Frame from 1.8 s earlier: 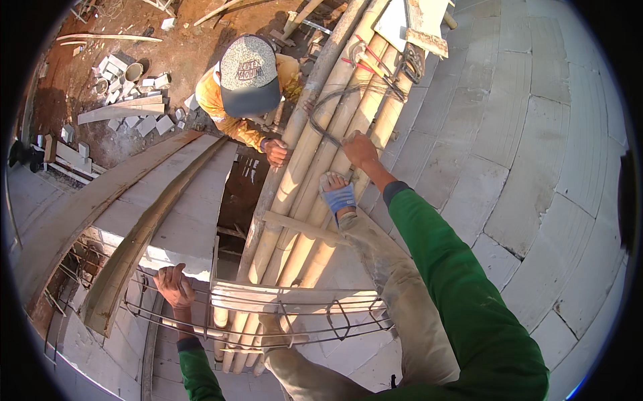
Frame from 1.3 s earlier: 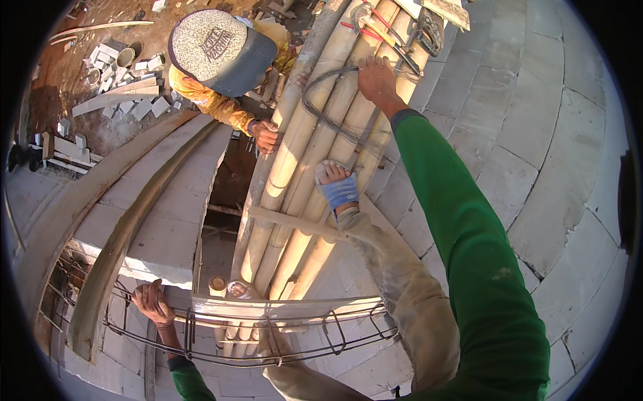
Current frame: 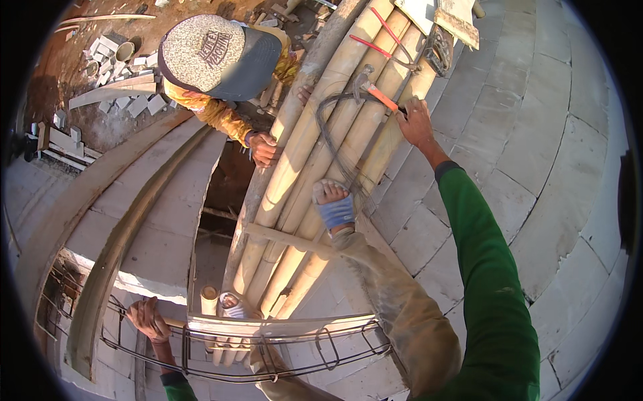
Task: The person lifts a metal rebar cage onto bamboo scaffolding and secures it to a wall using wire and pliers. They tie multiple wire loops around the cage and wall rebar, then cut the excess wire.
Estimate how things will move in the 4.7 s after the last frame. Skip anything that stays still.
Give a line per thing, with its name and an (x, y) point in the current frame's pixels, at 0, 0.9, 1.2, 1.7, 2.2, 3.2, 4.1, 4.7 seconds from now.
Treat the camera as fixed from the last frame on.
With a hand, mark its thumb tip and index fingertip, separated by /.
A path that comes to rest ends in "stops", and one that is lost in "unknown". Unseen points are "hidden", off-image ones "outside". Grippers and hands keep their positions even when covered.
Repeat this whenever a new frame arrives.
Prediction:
steel rebar cage: (241, 347) (224, 368) (205, 371) (195, 349) (195, 349) (195, 349) (195, 349) (186, 336)
red-handled pincer pliers: (392, 48) (404, 228) (315, 380) outside outside outside outside outside
left hand: (156, 311)/(152, 299) (156, 306)/(143, 289) (144, 317)/(122, 301) outside/(264, 395) outside (258, 399)/(277, 392) (245, 376)/(262, 372) (141, 322)/(146, 317)
right hand: (399, 112)/(403, 102) (472, 184)/(455, 184) (427, 330)/(404, 324) outside outside outside outside/(275, 398) (274, 387)/(289, 381)

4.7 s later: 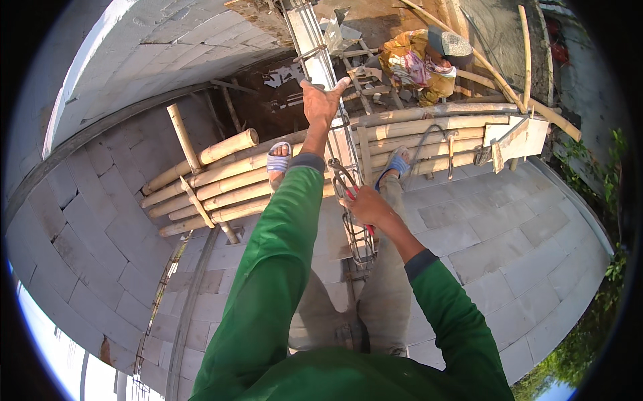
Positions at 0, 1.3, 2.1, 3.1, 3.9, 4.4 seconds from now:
steel rebar cage: (332, 120) (338, 133) (340, 139) (338, 128) stops
red-handled pincer pliers: (351, 192) (341, 190) (338, 192) (341, 193) (360, 187) (365, 177)
left hand: (344, 83)/(304, 84) (342, 81)/(315, 85) (343, 81)/(317, 84) stops
right hand: (344, 201)/(355, 205) (339, 204)/(346, 206) (337, 208)/(343, 209) (337, 192)/(340, 200) (364, 205)/(356, 192) (362, 185)/(361, 189)

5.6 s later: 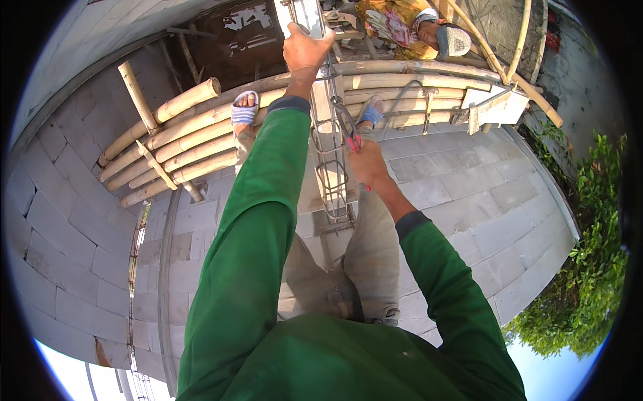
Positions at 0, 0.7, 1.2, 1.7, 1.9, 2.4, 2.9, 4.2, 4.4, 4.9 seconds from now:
red-handled pincer pliers: (350, 135) (352, 133) (349, 136) (337, 132) (338, 138) (341, 129) (333, 174) (316, 138) (322, 139) (322, 133)
left hand: (332, 32)/(301, 33) (334, 32)/(303, 33) (331, 31)/(302, 30) (328, 30)/(299, 32) (319, 31)/(292, 35) (315, 26)/(289, 31) (318, 24)/(272, 20) (302, 144)/(306, 146) (311, 140)/(317, 141) (337, 40)/(291, 29)
right hand: (351, 150)/(357, 155) (350, 151)/(353, 150) (348, 150)/(352, 146) (328, 145)/(333, 150) (339, 138)/(332, 146) (347, 159)/(332, 131) (333, 203)/(338, 195) (322, 153)/(323, 153) (313, 147)/(318, 152) (317, 142)/(333, 150)

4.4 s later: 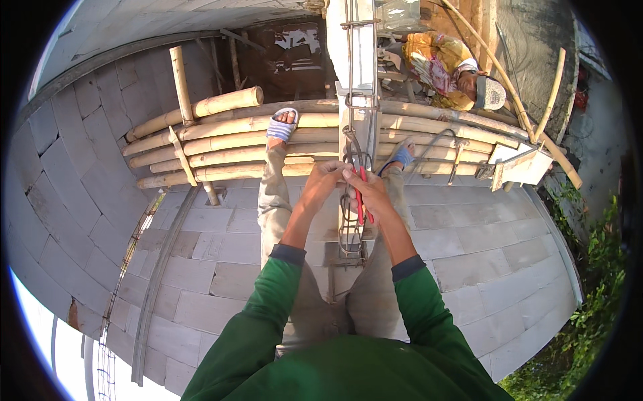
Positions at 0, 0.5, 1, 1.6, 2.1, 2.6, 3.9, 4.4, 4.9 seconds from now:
red-handled pincer pliers: (357, 168) (357, 162) (358, 166) (353, 165) (348, 182) (388, 173) (375, 142) (378, 142) (382, 135)
left hand: (345, 167)/(350, 169) (387, 75)/(345, 55) (390, 69)/(371, 70) (384, 66)/(371, 76) (389, 67)/(371, 71) (378, 62)/(350, 57) (373, 63)/(353, 62) (374, 63)/(356, 64) (371, 59)/(351, 56)
right hand: (346, 174)/(349, 180) (350, 170)/(363, 182) (351, 175)/(364, 183) (344, 172)/(356, 180) (351, 185)/(343, 179) (395, 176)/(381, 172) (374, 159)/(380, 157) (374, 155)/(377, 155) (385, 141)/(377, 137)

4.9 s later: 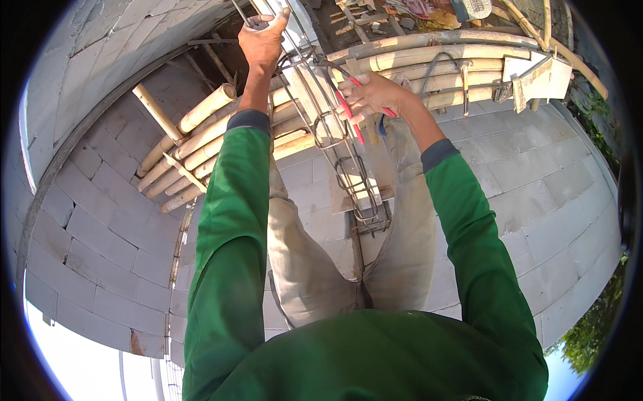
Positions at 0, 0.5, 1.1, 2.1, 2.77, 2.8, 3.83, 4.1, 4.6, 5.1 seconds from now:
steel rebar cage: (309, 80) (301, 68) (304, 64) (304, 64) (313, 115) (317, 111) (306, 80) (321, 83) (346, 102) (352, 91)
red-handled pincer pliers: (345, 85) (396, 104) (455, 219) (345, 235) (361, 184) (365, 183) (382, 203) (385, 205) (340, 192) (348, 191)
left hand: (286, 12)/(270, 20) (299, 21)/(267, 22) (242, 177)/(242, 167) (164, 207)/(163, 191) (244, 54)/(296, 12) (246, 51)/(300, 14) (268, 31)/(326, 21) (279, 25)/(321, 22) (273, 39)/(295, 10) (294, 21)/outside
right hand: (347, 91)/(342, 89) (397, 112)/(385, 111) (443, 226)/(447, 229) (332, 246)/(342, 248) (355, 187)/(362, 189) (355, 186)/(363, 187) (375, 196)/(380, 195) (378, 196)/(373, 199) (350, 190)/(348, 195) (342, 191)/(349, 194)

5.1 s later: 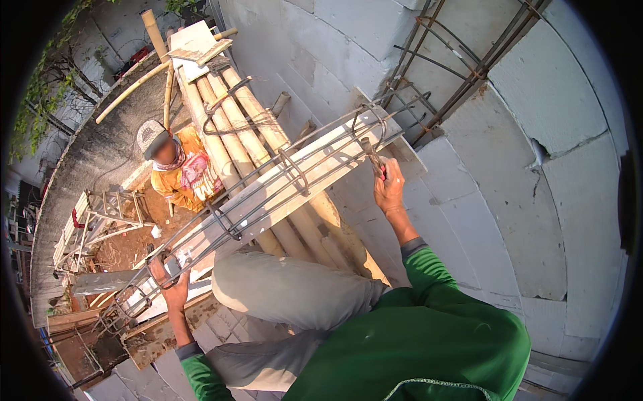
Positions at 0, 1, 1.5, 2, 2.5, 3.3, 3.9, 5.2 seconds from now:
steel rebar cage: (256, 200) (257, 199) (256, 197) (260, 193) (259, 192) (255, 190) (257, 190) (256, 185)
red-handled pincer pliers: (378, 163) (402, 153) (400, 145) (415, 144) (419, 122) (397, 156) (407, 148) (394, 167)
right hand: (382, 172)/(381, 160) (398, 157)/(393, 157) (398, 142)/(397, 148) (410, 157)/(415, 145) (421, 130)/(428, 119) (398, 142)/(393, 144) (413, 146)/(407, 142) (401, 167)/(391, 164)

